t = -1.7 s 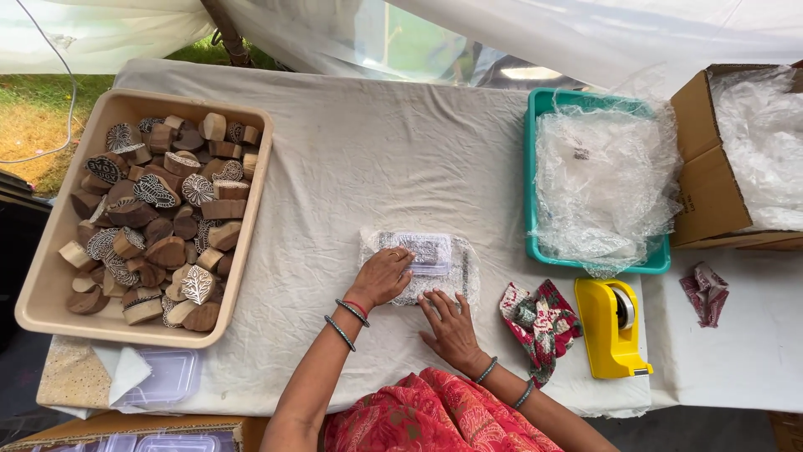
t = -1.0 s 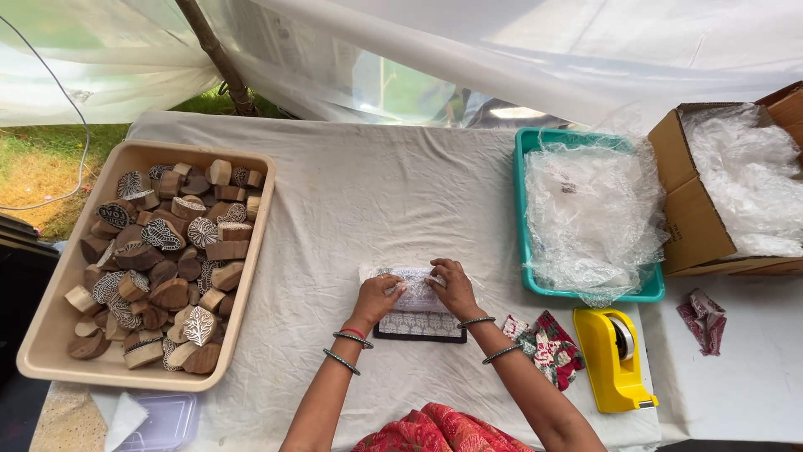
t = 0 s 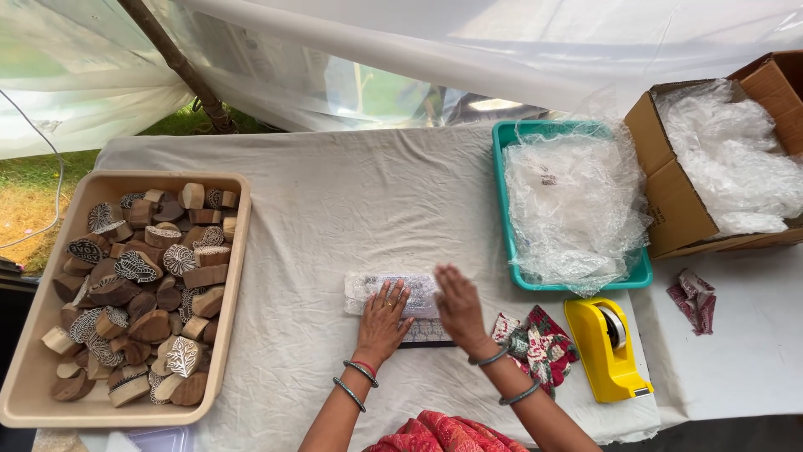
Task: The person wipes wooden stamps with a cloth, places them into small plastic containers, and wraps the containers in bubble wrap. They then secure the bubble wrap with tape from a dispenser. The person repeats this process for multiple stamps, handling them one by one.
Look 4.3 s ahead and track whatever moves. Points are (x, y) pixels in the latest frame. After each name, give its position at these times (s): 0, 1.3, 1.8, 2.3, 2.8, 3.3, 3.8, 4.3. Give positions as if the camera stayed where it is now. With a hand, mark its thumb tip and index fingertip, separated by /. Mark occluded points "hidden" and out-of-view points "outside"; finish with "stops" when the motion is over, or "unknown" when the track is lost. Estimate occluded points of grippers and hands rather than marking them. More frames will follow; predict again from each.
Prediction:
left hand: (413, 318)/(407, 288) (412, 321)/(407, 289) (418, 323)/(415, 288) (417, 319)/(414, 288) (311, 284)/(281, 266) (357, 291)/(344, 271) (365, 298)/(372, 282) (377, 293)/(371, 289)
right hand: (436, 294)/(436, 270) (440, 295)/(446, 277) (444, 284)/(447, 287) (423, 297)/(434, 270) (412, 295)/(421, 268) stops

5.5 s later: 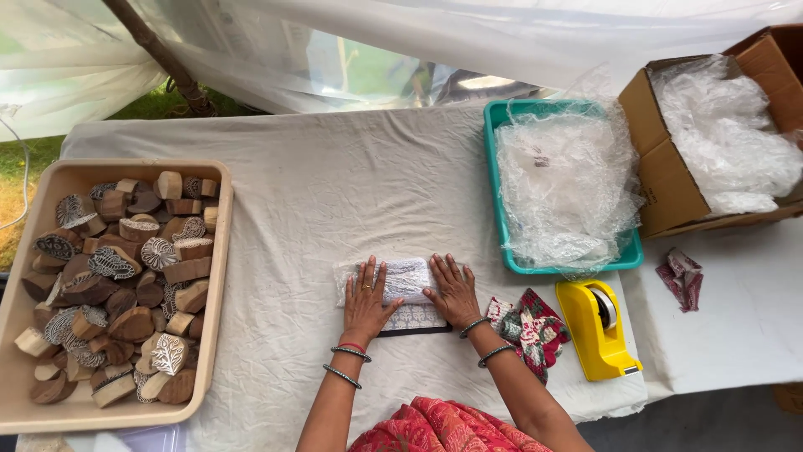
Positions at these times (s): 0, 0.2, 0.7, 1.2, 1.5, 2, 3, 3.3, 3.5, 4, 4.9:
small clear plastic container: (398, 280) (396, 278) (402, 266) (402, 266) (402, 264) (403, 264) (398, 273) stops
strip of clear tape: hidden hidden hidden hidden (618, 329) (634, 346) (435, 286) (404, 277) (402, 276) (403, 269) hidden
right hand: (425, 288)/(435, 257) (433, 290)/(443, 264) (641, 324)/(644, 322) (620, 338)/(615, 338) (623, 340)/(624, 338) (640, 350)/(636, 355) (440, 283)/(440, 282) (405, 274)/(408, 269) (403, 271)/(407, 266) (404, 268)/(410, 264) (426, 282)/(444, 287)

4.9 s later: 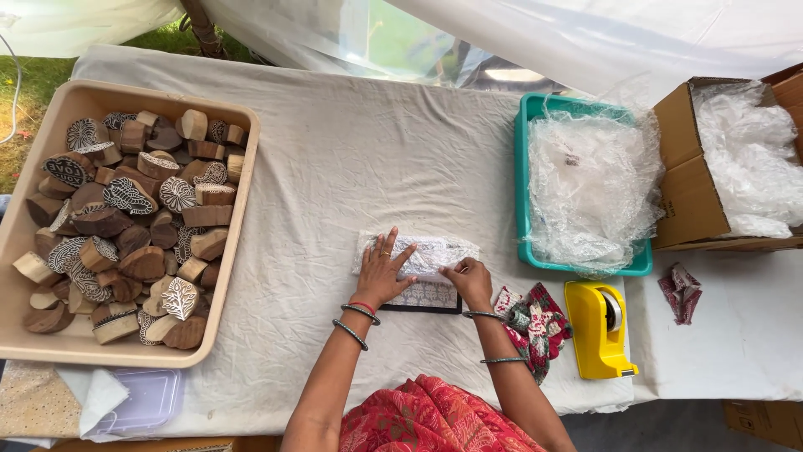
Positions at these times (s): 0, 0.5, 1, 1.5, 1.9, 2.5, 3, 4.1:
left hand: (414, 274)/(417, 241) (359, 258)/(329, 244) (368, 254)/(352, 239) (373, 260)/(360, 244) (358, 258)/(363, 247) (367, 259)/(375, 251) (396, 272)/(398, 248) (368, 257)/(365, 255)
right hand: (442, 266)/(459, 275) (415, 274)/(410, 258) (389, 259)/(390, 235) (385, 256)/(386, 243) (382, 267)/(380, 250) (402, 254)/(404, 243) (397, 258)/(406, 255) (391, 291)/(385, 277)

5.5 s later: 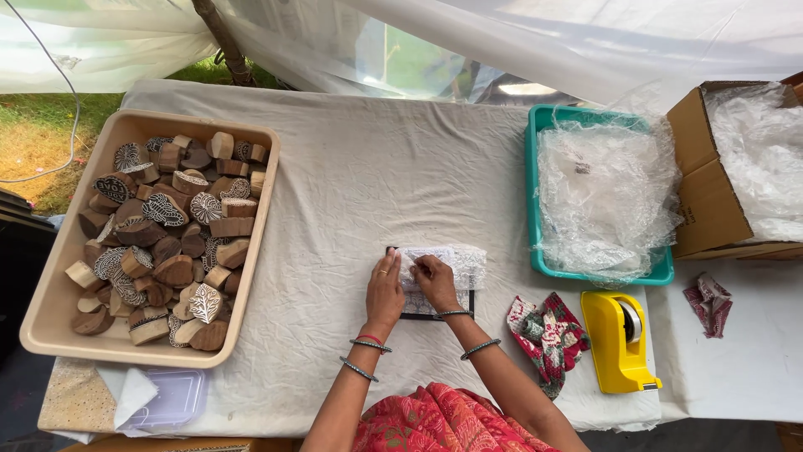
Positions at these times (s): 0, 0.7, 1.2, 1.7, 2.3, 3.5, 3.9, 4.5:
left hand: (397, 282)/(396, 253) (400, 296)/(411, 261) (404, 293)/(414, 263) (439, 306)/(426, 267) (438, 311)/(427, 268) (435, 311)/(427, 266) (436, 312)/(427, 267) (454, 309)/(443, 266)
right hand: (411, 268)/(416, 264) (420, 285)/(418, 266) (466, 287)/(467, 271) (458, 268)/(450, 244) (465, 306)/(459, 271) (459, 268)/(461, 259) (456, 277)/(456, 259) (453, 268)/(448, 261)

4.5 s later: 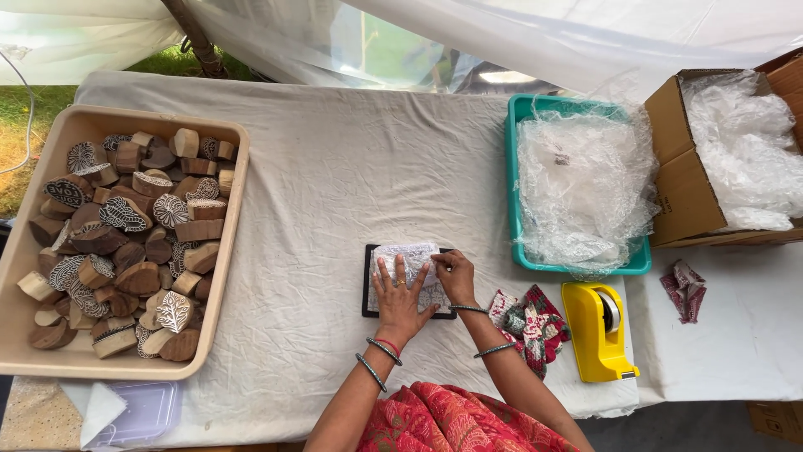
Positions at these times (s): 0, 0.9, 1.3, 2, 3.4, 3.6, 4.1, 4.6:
strip of clear tape: hidden hidden hidden hidden (632, 346) (629, 364) (628, 381) (446, 266)
left hand: (438, 306)/(426, 262) (440, 305)/(429, 261) (434, 304)/(425, 265) (426, 307)/(421, 263) (425, 291)/(422, 254) (423, 292)/(420, 253) (423, 292)/(419, 254) (429, 297)/(425, 258)
right hand: (437, 264)/(431, 257) (433, 262)/(431, 257) (434, 261)/(431, 249) (432, 278)/(426, 260) (633, 351)/(631, 358) (629, 365)/(626, 373) (634, 386)/(639, 390) (450, 268)/(450, 264)

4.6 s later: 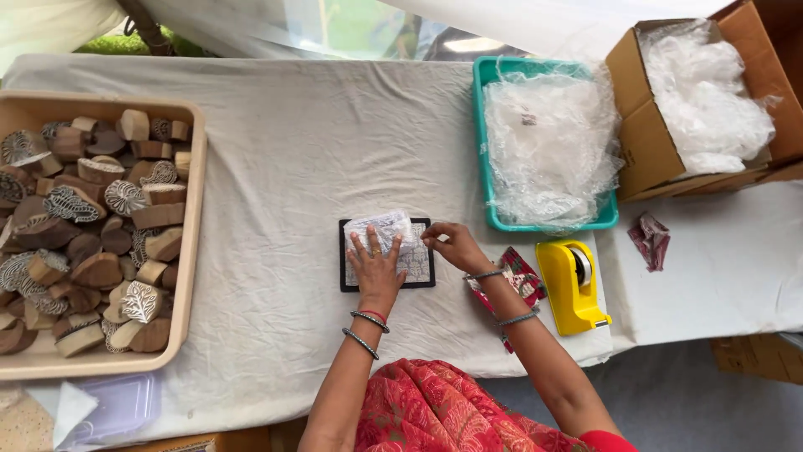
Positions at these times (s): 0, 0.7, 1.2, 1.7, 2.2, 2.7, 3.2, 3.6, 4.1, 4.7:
strip of clear tape: (420, 240) (391, 224) hidden hidden hidden hidden hidden hidden hidden hidden
left hand: (406, 273)/(398, 235) (407, 273)/(399, 233) (407, 274)/(400, 236) (406, 274)/(399, 235) (405, 274)/(396, 234) (374, 252)/(348, 227) (357, 252)/(355, 236) (360, 257)/(369, 237) (360, 259)/(368, 236) (369, 250)/(371, 234)
right hand: (424, 242)/(424, 238) (398, 233)/(394, 222) (400, 237)/(418, 210) (391, 230)/(418, 197) (393, 237)/(380, 223) (412, 240)/(388, 219) (410, 250)/(374, 238) (406, 251)/(378, 237) (399, 261)/(373, 235) (413, 268)/(401, 242)

